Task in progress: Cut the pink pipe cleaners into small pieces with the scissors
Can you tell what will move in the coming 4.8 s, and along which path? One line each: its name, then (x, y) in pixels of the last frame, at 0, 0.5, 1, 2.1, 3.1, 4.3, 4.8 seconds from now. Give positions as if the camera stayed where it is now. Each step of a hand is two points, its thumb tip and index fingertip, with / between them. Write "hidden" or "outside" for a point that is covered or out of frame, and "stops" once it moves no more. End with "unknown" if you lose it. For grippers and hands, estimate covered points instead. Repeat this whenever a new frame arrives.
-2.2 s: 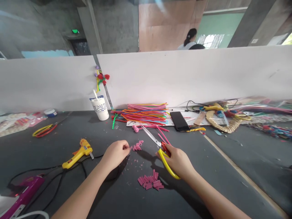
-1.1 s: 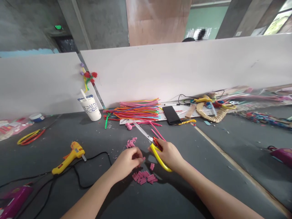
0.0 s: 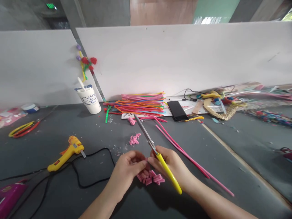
yellow and orange scissors: (156, 152) (151, 163) (151, 165) (159, 154) (151, 161) stops
short pink pipe cleaner piece: (147, 161) (125, 150) (123, 149) (150, 165) (120, 143) stops
left hand: (149, 160)/(148, 161) (126, 150)/(127, 148) (126, 152)/(127, 152) (150, 164)/(147, 160) (122, 146)/(124, 145) stops
right hand: (152, 161)/(157, 164) (145, 176)/(152, 164) (145, 176)/(157, 173) (153, 164)/(157, 167) (151, 168)/(155, 163) (149, 168)/(157, 167) (151, 166)/(158, 166)

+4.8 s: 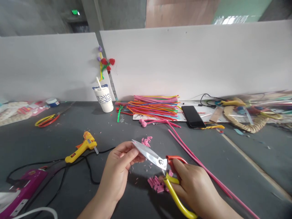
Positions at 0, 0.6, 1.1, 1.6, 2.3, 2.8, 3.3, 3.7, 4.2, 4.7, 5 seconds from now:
yellow and orange scissors: (166, 168) (177, 160) (173, 166) (164, 167) (165, 169) (165, 169) (172, 163) (177, 161) (175, 160) (172, 163) (172, 163)
short pink pipe cleaner piece: (136, 145) (164, 170) (164, 174) (136, 145) (135, 145) (136, 146) (148, 155) (167, 178) (165, 175) (165, 177) (147, 151)
left hand: (138, 149)/(140, 147) (166, 173)/(168, 177) (168, 173)/(166, 176) (138, 148)/(140, 146) (139, 149)/(141, 148) (139, 149)/(141, 148) (151, 158)/(152, 159) (171, 183)/(175, 188) (164, 168)/(164, 181) (166, 179)/(168, 183) (150, 154)/(150, 156)

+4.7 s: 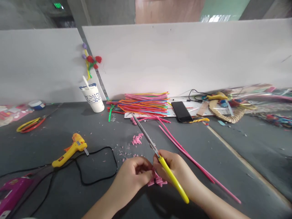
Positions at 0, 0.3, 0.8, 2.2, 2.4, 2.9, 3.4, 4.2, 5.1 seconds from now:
yellow and orange scissors: (159, 156) (160, 157) (152, 162) (153, 161) (162, 157) (165, 155) (157, 156) (153, 161) (152, 161)
short pink pipe cleaner piece: (153, 171) (135, 147) (123, 142) (123, 142) (138, 151) (155, 171) (138, 150) (123, 141) (123, 142)
left hand: (154, 172)/(155, 175) (137, 151)/(137, 152) (125, 146)/(128, 145) (125, 146)/(127, 144) (140, 155)/(141, 156) (157, 171)/(158, 175) (141, 152)/(141, 153) (126, 145)/(129, 146) (125, 145)/(129, 145)
right hand: (156, 167)/(160, 169) (152, 169)/(162, 165) (148, 171)/(156, 164) (151, 168)/(162, 170) (152, 162)/(159, 168) (156, 166)/(159, 168) (153, 168)/(163, 167) (150, 169)/(158, 164) (149, 171)/(159, 166)

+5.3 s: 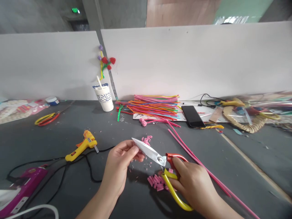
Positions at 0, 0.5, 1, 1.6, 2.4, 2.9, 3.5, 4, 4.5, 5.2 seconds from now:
yellow and orange scissors: (164, 165) (176, 155) (174, 158) (166, 163) (162, 166) (162, 166) (176, 156) (173, 158) (180, 153) (175, 151)
short pink pipe cleaner piece: (136, 144) (165, 170) (165, 171) (144, 147) (136, 144) (136, 144) (154, 158) (164, 169) (168, 167) (158, 159)
left hand: (139, 147)/(141, 146) (168, 172)/(170, 179) (169, 173)/(171, 180) (149, 152)/(150, 153) (140, 148)/(143, 149) (139, 148)/(142, 148) (157, 162)/(157, 165) (165, 170)/(166, 179) (164, 165)/(168, 179) (156, 159)/(155, 166)
right hand: (165, 172)/(172, 170) (166, 166)/(166, 170) (166, 169)/(168, 171) (164, 176)/(170, 169) (161, 174)/(168, 174) (161, 174)/(171, 176) (164, 162)/(166, 167) (167, 171)/(170, 173) (170, 164)/(173, 168) (170, 159)/(171, 163)

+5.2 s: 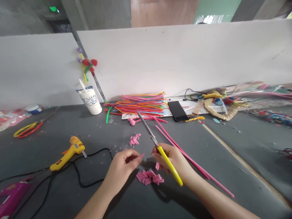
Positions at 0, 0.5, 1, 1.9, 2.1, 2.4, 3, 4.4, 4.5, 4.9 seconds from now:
yellow and orange scissors: (158, 146) (162, 140) (156, 144) (153, 148) (152, 148) (152, 150) (154, 151) (149, 162) stops
short pink pipe cleaner piece: (143, 155) (134, 146) hidden hidden hidden hidden hidden hidden hidden hidden
short pink pipe cleaner piece: hidden hidden hidden (148, 159) (149, 160) (148, 160) (151, 164) (119, 143) stops
left hand: (141, 155)/(140, 162) (135, 148)/(137, 150) (154, 169)/(159, 170) (147, 158)/(145, 164) (147, 159)/(146, 163) (147, 157)/(146, 161) (151, 167)/(150, 165) (121, 145)/(122, 145) stops
right hand: (153, 154)/(155, 158) (160, 149)/(163, 153) (158, 153)/(163, 157) (153, 157)/(156, 160) (155, 160)/(156, 162) (152, 160)/(155, 163) (155, 163)/(156, 165) (148, 170)/(153, 164) stops

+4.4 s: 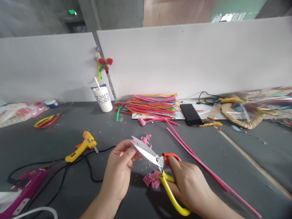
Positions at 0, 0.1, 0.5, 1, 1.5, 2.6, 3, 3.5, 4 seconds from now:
yellow and orange scissors: (162, 165) (162, 165) (162, 166) (162, 166) (166, 163) (170, 159) (163, 162) stops
short pink pipe cleaner piece: (135, 142) (135, 142) (134, 142) (134, 142) (140, 144) (163, 168) (138, 144) (135, 142) (135, 143)
left hand: (136, 145)/(138, 145) (136, 145)/(138, 145) (137, 146)/(138, 146) (137, 145)/(138, 145) (142, 148)/(144, 149) (167, 172)/(167, 172) (141, 148)/(141, 146) (137, 147)/(138, 145) (138, 146)/(140, 146)
right hand: (161, 173)/(166, 168) (162, 172)/(166, 168) (160, 173)/(166, 170) (159, 174)/(168, 172) (160, 169)/(172, 173) (166, 167)/(171, 171) (161, 174)/(165, 166) (160, 172)/(166, 170) (158, 173)/(166, 167)

